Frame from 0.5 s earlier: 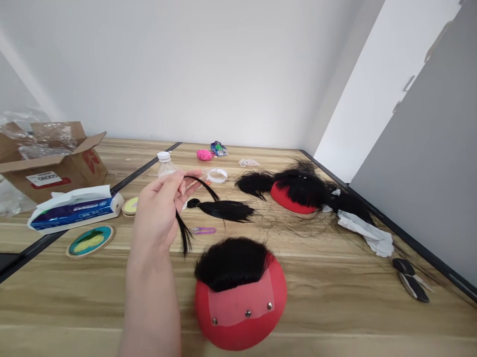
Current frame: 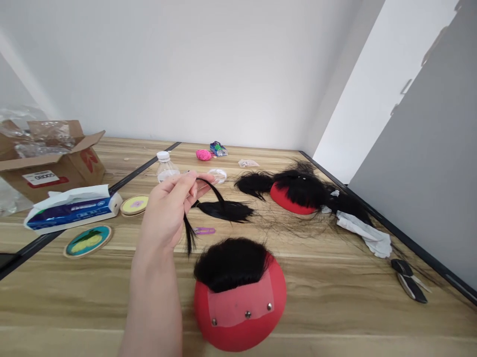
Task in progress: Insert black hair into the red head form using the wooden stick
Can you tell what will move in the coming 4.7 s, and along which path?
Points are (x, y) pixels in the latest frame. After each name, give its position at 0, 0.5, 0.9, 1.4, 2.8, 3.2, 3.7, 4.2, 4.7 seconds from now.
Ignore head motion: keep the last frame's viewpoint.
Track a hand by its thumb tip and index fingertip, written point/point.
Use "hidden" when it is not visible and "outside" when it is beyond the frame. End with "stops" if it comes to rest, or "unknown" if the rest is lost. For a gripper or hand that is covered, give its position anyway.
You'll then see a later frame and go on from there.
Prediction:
wooden stick: hidden (386, 220) (323, 215) (331, 215) (315, 208) (333, 213) (306, 215) (283, 212) (273, 210)
thin lock of black hair: (192, 196) (220, 197) (259, 207) (258, 205) (218, 194) (216, 204) (258, 226) (254, 217) (226, 200)
left hand: (200, 172)/(192, 196) (228, 180)/(227, 196) (267, 195)/(240, 227) (260, 194)/(240, 225) (229, 172)/(212, 206) (222, 167)/(207, 204) (272, 190)/(265, 219) (256, 186)/(255, 210) (231, 180)/(231, 204)

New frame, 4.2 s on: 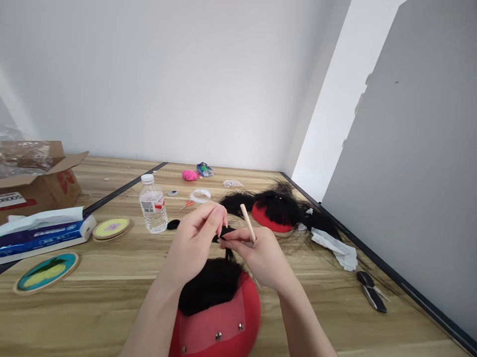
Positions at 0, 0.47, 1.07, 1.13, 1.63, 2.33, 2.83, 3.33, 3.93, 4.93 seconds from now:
wooden stick: (251, 231) (245, 229) (254, 235) (254, 236) (276, 241) (216, 278) (215, 268) (248, 261) (284, 311) outside
thin lock of black hair: (224, 236) (200, 222) (216, 227) (217, 234) (158, 228) (158, 237) (166, 270) (174, 305) (179, 311) (169, 328)
left hand: (224, 209)/(223, 230) (205, 205)/(205, 225) (208, 198)/(200, 236) (211, 200)/(203, 236) (156, 192)/(154, 217) (163, 194)/(161, 217) (179, 201)/(177, 231) (191, 271)/(188, 302) (184, 304)/(190, 329) (179, 308)/(191, 325)
right hand: (226, 242)/(216, 244) (233, 242)/(222, 246) (216, 254)/(212, 246) (219, 249)/(215, 254) (256, 218)/(230, 241) (195, 313)/(186, 279) (189, 275)/(194, 277) (233, 244)/(221, 252) (256, 276)/(244, 281) (242, 331)/(220, 334)

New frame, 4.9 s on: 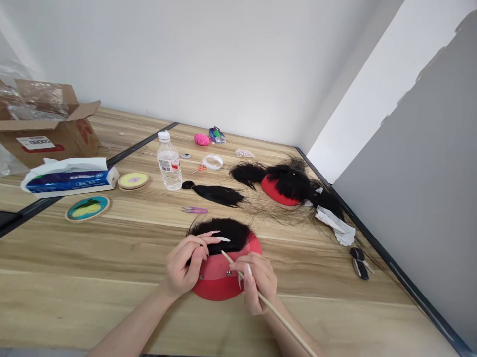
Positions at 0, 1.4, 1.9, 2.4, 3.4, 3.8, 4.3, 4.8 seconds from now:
wooden stick: (265, 300) (262, 304) (262, 304) (260, 302) (257, 302) (268, 299) (278, 257) (276, 254)
thin lock of black hair: (192, 261) (190, 266) (191, 266) (191, 265) (191, 266) (192, 265) (181, 253) (207, 271)
left hand: (199, 249)/(208, 262) (198, 251)/(208, 264) (198, 252)/(208, 265) (199, 252)/(209, 265) (199, 252)/(209, 264) (199, 251)/(209, 265) (172, 231)/(179, 246) (209, 280)/(212, 284)
right hand: (250, 272)/(233, 271) (238, 269)/(231, 273) (240, 267)/(230, 273) (237, 267)/(229, 274) (237, 269)/(226, 271) (241, 264)/(228, 269) (254, 250)/(240, 259) (259, 248)/(241, 259)

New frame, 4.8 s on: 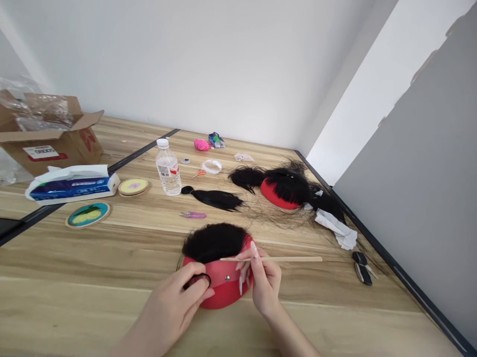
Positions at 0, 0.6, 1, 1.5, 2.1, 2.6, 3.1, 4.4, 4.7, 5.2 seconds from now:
wooden stick: (271, 259) (266, 251) (265, 249) (264, 247) (257, 239) (249, 232) (252, 235) (257, 240) (259, 244) (259, 246)
thin lock of black hair: (201, 278) (174, 263) (194, 275) (222, 292) (217, 268) (217, 271) (220, 271) (219, 283) (221, 293) (219, 296)
left hand: (203, 287)/(206, 291) (212, 267)/(215, 273) (210, 279)/(209, 293) (217, 294)/(223, 312) (216, 271)/(219, 288) (217, 272)/(220, 287) (218, 271)/(221, 287) (218, 283)/(223, 293) (219, 293)/(223, 303) (216, 296)/(221, 307)
right hand: (254, 254)/(236, 265) (259, 244)/(245, 257) (257, 242)/(244, 254) (257, 241)/(242, 252) (247, 235)/(237, 249) (243, 224)/(238, 242) (248, 225)/(240, 244) (250, 230)/(242, 247) (255, 234)/(242, 251) (257, 234)/(242, 252)

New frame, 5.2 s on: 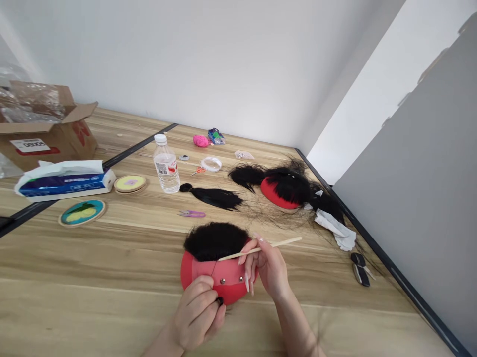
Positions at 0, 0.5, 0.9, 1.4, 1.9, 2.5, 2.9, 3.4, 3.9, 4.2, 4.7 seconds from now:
right hand: (259, 236)/(243, 255) (258, 240)/(245, 259) (257, 242)/(242, 260) (256, 245)/(241, 263) (258, 243)/(242, 265) (257, 238)/(239, 258) (259, 237)/(241, 259) (260, 236)/(241, 258) (259, 237)/(242, 258) (261, 237)/(243, 259) (265, 236)/(248, 251)

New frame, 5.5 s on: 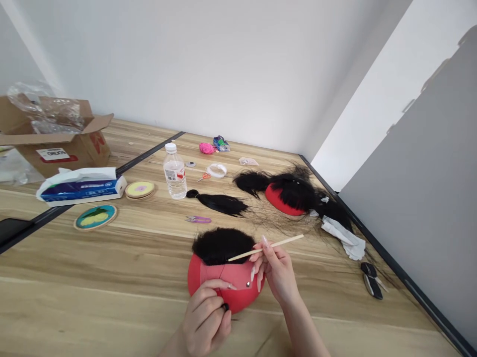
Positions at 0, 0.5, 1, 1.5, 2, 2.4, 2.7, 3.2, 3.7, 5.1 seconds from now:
wooden stick: (266, 248) (267, 246) (265, 246) (261, 234) (240, 221) (244, 219) (247, 220) (263, 226) (306, 239) (262, 226)
thin lock of black hair: (225, 307) (228, 307) (227, 306) (212, 308) (212, 309) (212, 309) (213, 309) (209, 307) (189, 287) (215, 219)
left hand: (222, 306)/(228, 318) (225, 305)/(229, 319) (223, 308)/(228, 320) (208, 309)/(216, 326) (207, 309)/(214, 326) (209, 311)/(215, 328) (209, 310)/(216, 328) (204, 310)/(213, 324) (185, 295)/(197, 297) (211, 220)/(207, 227)
right hand: (263, 243)/(253, 249) (265, 241)/(254, 247) (260, 241)/(253, 248) (254, 230)/(252, 239) (237, 214)/(239, 226) (240, 213)/(237, 216) (243, 214)/(240, 213) (257, 222)/(255, 220) (291, 231)/(283, 233) (245, 236)/(245, 206)

